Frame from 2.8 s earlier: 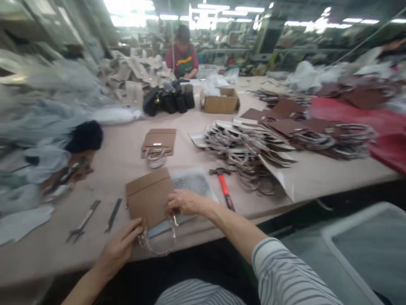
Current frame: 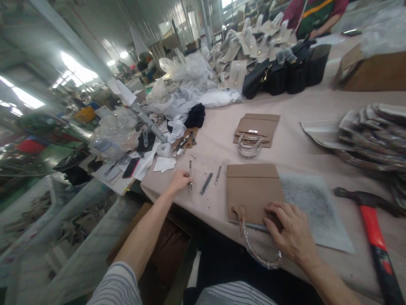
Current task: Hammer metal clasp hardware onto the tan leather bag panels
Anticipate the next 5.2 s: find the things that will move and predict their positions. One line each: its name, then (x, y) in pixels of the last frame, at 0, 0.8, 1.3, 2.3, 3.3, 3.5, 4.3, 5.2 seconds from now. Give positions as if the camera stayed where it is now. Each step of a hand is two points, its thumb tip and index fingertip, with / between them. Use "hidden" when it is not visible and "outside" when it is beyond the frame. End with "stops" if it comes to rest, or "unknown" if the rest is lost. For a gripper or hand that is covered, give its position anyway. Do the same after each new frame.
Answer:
flat dark steel punch: (206, 183) (209, 179) (208, 182) (201, 190) (242, 198) (240, 199) (245, 200) (246, 203)
two-pronged metal tool: (190, 173) (198, 178) stops
left hand: (195, 175)/(191, 174) (206, 187)/(206, 185) (208, 189)/(207, 188) (206, 188)/(201, 187) (248, 200)/(244, 197) (246, 201)/(245, 199) (249, 204)/(252, 204) (249, 207)/(254, 206)

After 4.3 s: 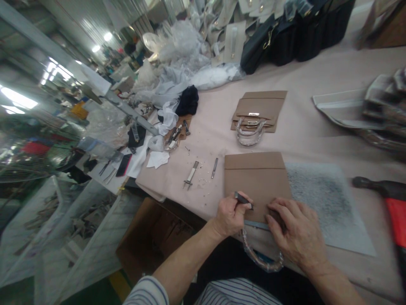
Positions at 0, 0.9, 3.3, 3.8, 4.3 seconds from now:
flat dark steel punch: (242, 199) (243, 201) (255, 201) (254, 202) (251, 202)
left hand: (247, 202)/(251, 202) (247, 205)/(253, 204) (258, 209)/(258, 204) (257, 209)/(257, 206) (257, 211)/(260, 202)

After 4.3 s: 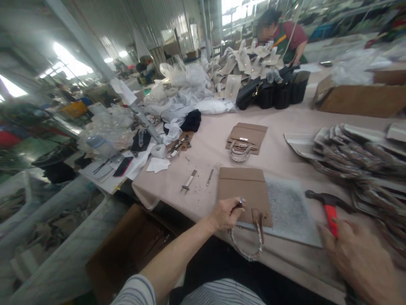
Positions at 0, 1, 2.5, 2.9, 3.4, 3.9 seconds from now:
left hand: (243, 210)/(246, 203) (237, 205)/(239, 205) (241, 205)/(243, 204) (243, 205)/(244, 204) (241, 201)/(242, 201) (241, 201)/(242, 202)

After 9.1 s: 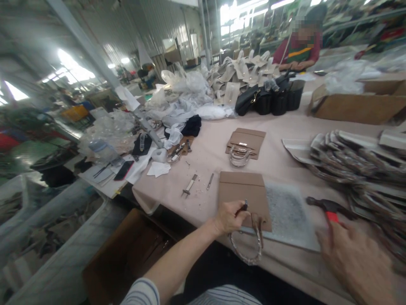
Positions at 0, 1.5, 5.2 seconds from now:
flat dark steel punch: (243, 208) hidden (198, 189)
thin silver punch: (210, 181) hidden (242, 209)

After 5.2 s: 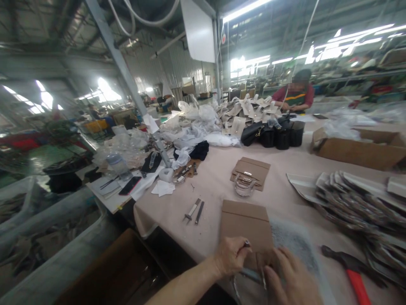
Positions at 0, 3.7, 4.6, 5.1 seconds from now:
tan leather bag panel with metal clasp: (251, 172) (254, 170) (247, 224) (244, 229)
thin silver punch: (246, 245) (213, 216) stops
left hand: (248, 249)/(250, 252) (247, 189)/(247, 189) outside/(252, 301) outside

